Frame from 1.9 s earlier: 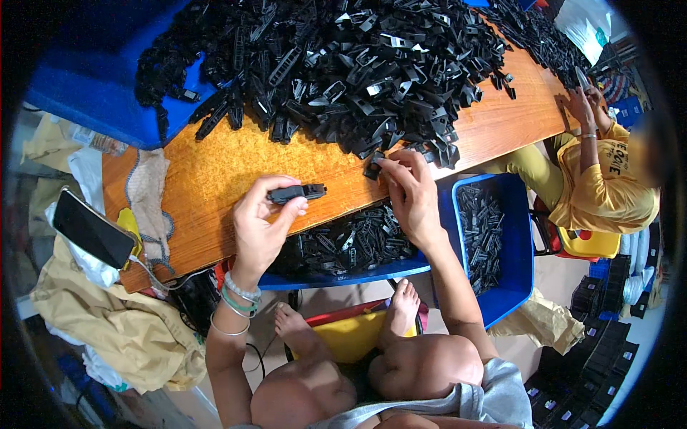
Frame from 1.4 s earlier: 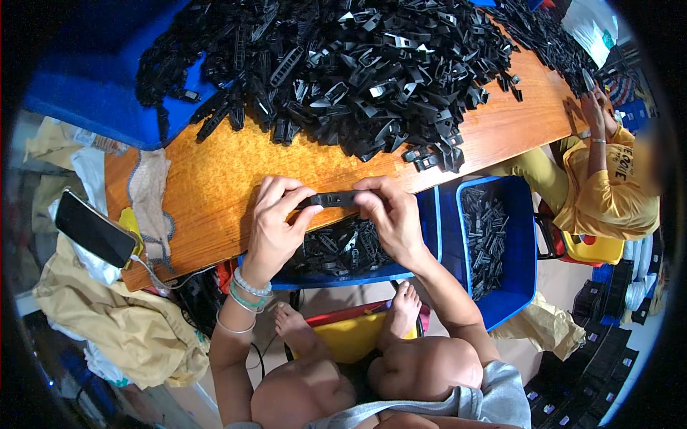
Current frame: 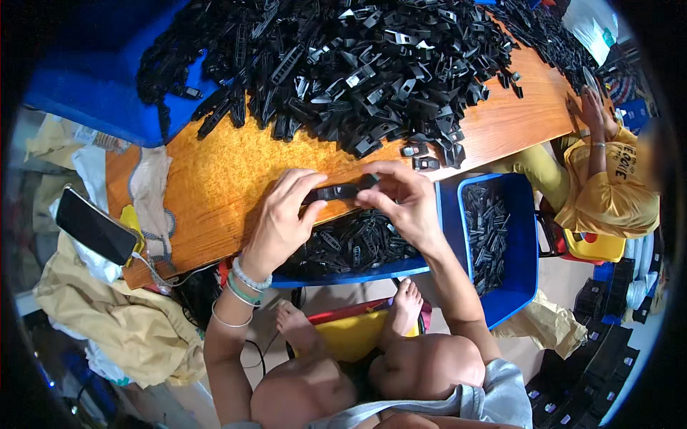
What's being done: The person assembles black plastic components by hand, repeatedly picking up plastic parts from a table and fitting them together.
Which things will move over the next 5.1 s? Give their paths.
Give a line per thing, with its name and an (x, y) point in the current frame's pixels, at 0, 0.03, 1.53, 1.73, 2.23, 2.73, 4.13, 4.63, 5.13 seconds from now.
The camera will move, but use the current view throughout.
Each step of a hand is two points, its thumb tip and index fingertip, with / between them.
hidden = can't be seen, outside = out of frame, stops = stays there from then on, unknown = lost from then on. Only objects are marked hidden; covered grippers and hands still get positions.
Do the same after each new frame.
long black plastic clip body: hidden hidden (297, 152) (300, 170) (320, 192) (318, 196) hidden hidden hidden
small black plastic clip cap: hidden hidden (364, 159) (364, 161) (369, 167) (349, 192) hidden hidden hidden
long black plastic clip body: hidden hidden hidden hidden (279, 123) (279, 123) (273, 168) (323, 186) (325, 223)
small black plastic clip cap: hidden hidden hidden hidden (345, 158) (345, 158) (372, 167) (344, 191) (346, 227)
left hand: (322, 202)/(324, 177) (321, 202)/(321, 179) (292, 174)/(288, 158) (294, 193)/(286, 179) (295, 203)/(296, 191) (295, 205)/(301, 191) (264, 179)/(261, 169) (314, 191)/(310, 172) (280, 140)/(272, 127)
right hand: (367, 189)/(370, 165) (362, 192)/(363, 173) (369, 172)/(369, 152) (352, 165)/(369, 148) (376, 182)/(378, 164) (356, 200)/(351, 182) (367, 180)/(373, 157) (349, 204)/(352, 184) (340, 206)/(337, 183)

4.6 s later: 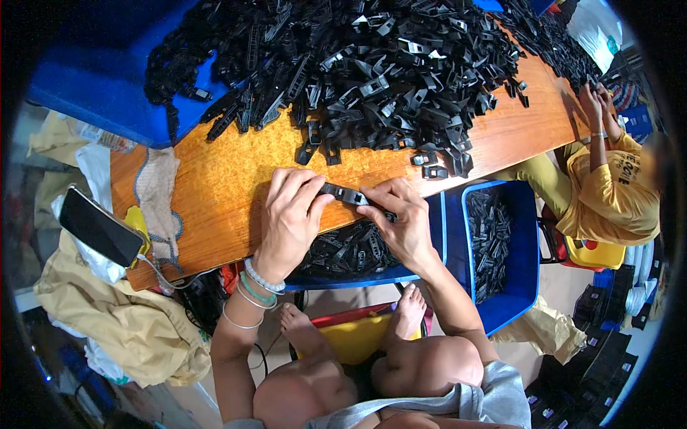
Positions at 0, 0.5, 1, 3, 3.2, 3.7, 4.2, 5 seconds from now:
long black plastic clip body: (335, 192) (335, 229) hidden hidden hidden hidden hidden hidden
small black plastic clip cap: (355, 197) (357, 233) hidden hidden hidden hidden hidden hidden
long black plastic clip body: hidden hidden hidden (242, 106) (244, 115) (324, 189) (331, 193) (335, 195)
small black plastic clip cap: hidden hidden hidden (325, 172) (332, 174) (365, 179) (358, 201) (355, 199)
left hand: (325, 197)/(322, 177) (292, 144)/(284, 131) (269, 168)/(264, 163) (244, 114)/(230, 102) (249, 129)/(233, 113) (315, 197)/(312, 174) (332, 207)/(333, 181) (316, 199)/(326, 174)
right hand: (360, 210)/(363, 190) (351, 212)/(349, 189) (336, 175)/(343, 164) (343, 183)/(347, 163) (335, 176)/(339, 157) (366, 192)/(366, 165) (361, 213)/(365, 202) (360, 213)/(364, 194)

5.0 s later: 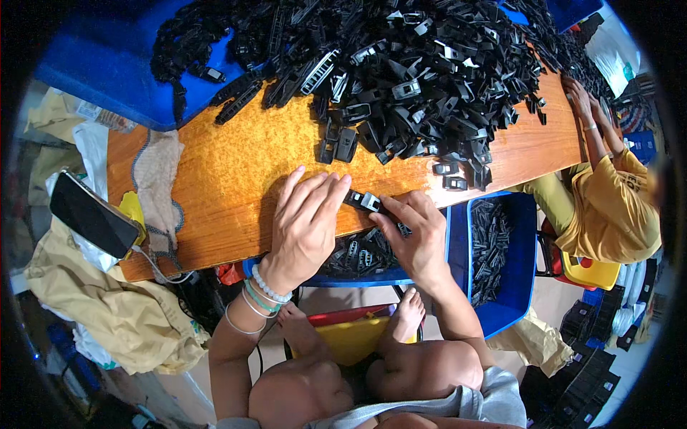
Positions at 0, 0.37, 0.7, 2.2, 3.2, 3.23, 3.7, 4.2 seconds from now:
small black plastic clip cap: (370, 203) (355, 198) hidden hidden hidden hidden hidden hidden
heap of long black plastic parts: (253, 35) (253, 35) (253, 35) (285, 16) (270, 54) (269, 55) (264, 56) (258, 86)
left hand: (330, 200)/(345, 174) (330, 200)/(346, 175) (291, 184)/(283, 149) (349, 170)/(336, 105) (360, 209)/(360, 148) (361, 210)/(360, 149) (347, 214)/(350, 161) (261, 175)/(275, 138)
right hand: (374, 218)/(381, 198) (362, 210)/(371, 194) (397, 237)/(402, 220) outside (284, 20)/(298, 20) (283, 21)/(298, 21) (321, 51)/(322, 38) (390, 199)/(401, 181)

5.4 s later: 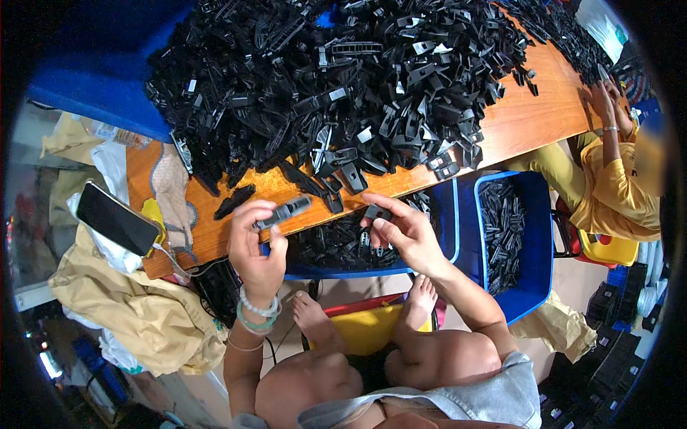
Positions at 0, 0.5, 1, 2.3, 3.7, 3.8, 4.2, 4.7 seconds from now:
long black plastic clip body: (282, 212) (340, 209) (336, 207) hidden hidden hidden hidden hidden
small black plastic clip cap: (375, 216) (368, 212) (350, 208) hidden hidden hidden hidden hidden
long black plastic clip body: (301, 179) (301, 179) (301, 179) (339, 209) hidden hidden hidden hidden
long black plastic clip body: hidden hidden hidden hidden (308, 206) (312, 208) (323, 209) (321, 209)
small black plastic clip cap: hidden hidden hidden hidden (359, 197) (364, 195) (347, 219) (333, 212)
left hand: (272, 227)/(269, 209) (325, 215)/(325, 203) (333, 216)/(334, 203) (321, 215)/(321, 199) (319, 221)/(315, 215) (321, 224)/(316, 217) (314, 214)/(306, 197) (310, 214)/(309, 203)
right hand: (375, 217)/(366, 189) (369, 226)/(369, 200) (357, 223)/(355, 200) (369, 217)/(368, 198) (364, 207)/(362, 186) (369, 207)/(368, 186) (349, 231)/(353, 211) (342, 224)/(344, 205)

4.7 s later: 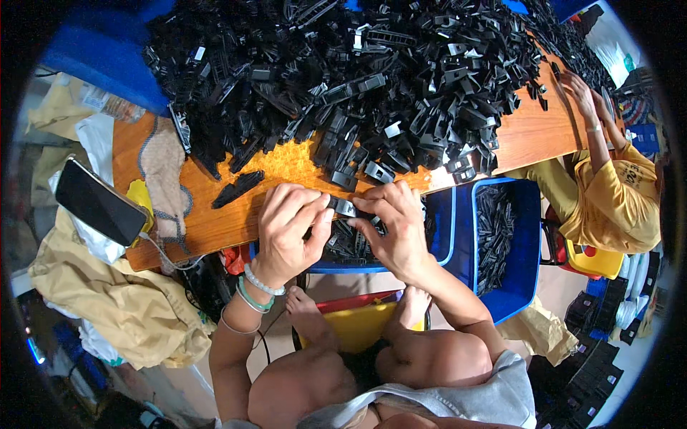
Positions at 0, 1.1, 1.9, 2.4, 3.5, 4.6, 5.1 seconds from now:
small black plastic clip cap: (379, 172) (355, 200) (323, 208) hidden hidden hidden hidden
long black plastic clip body: hidden hidden hidden (339, 145) (348, 192) hidden hidden
small black plastic clip cap: hidden hidden hidden (388, 179) (371, 197) hidden hidden
long black plastic clip body: (237, 189) (237, 189) (237, 189) (237, 189) (237, 189) (318, 194) (324, 196)
small black plastic clip cap: hidden hidden hidden hidden hidden (383, 183) (350, 196)
left hand: (323, 209)/(322, 197) (294, 212)/(294, 198) (302, 215)/(304, 197) (334, 162)/(318, 167) (330, 204)/(337, 182) (310, 200)/(302, 184) (306, 204)/(312, 187)
right hand: (354, 221)/(359, 201) (355, 212)/(358, 188) (331, 222)/(332, 198) (386, 186)/(393, 175) (376, 209)/(378, 188) (388, 185)/(374, 172) (352, 206)/(357, 184)

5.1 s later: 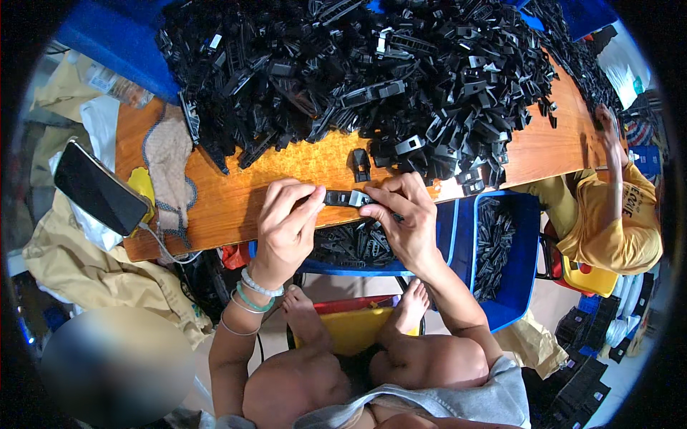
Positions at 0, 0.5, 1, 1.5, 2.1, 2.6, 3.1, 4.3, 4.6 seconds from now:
long black plastic clip body: hidden hidden (295, 185) (332, 209) hidden hidden hidden hidden hidden
small black plastic clip cap: (361, 164) (361, 164) (358, 189) (366, 210) hidden hidden hidden hidden hidden
long black plastic clip body: hidden hidden hidden hidden hidden (297, 175) (336, 198) hidden hidden
small black plastic clip cap: hidden hidden hidden hidden hidden (393, 176) (372, 193) hidden hidden
long black plastic clip body: hidden hidden hidden hidden hidden (301, 139) (301, 139) (352, 196) (356, 203)
small black plastic clip cap: hidden hidden hidden hidden hidden (399, 155) (399, 155) (385, 173) (390, 170)
left hand: (316, 204)/(324, 188) (304, 177)/(298, 159) (283, 199)/(277, 191) (308, 213)/(308, 202) (295, 176)/(295, 152) (298, 204)/(297, 190) (314, 204)/(319, 189) (330, 202)/(331, 188) (338, 209)/(340, 197)
right hand: (362, 210)/(369, 188) (353, 216)/(363, 198) (356, 196)/(362, 167) (372, 220)/(372, 200) (379, 218)/(384, 202) (397, 188)/(402, 171) (381, 204)/(374, 181) (401, 175)/(394, 153) (378, 183)/(396, 171)

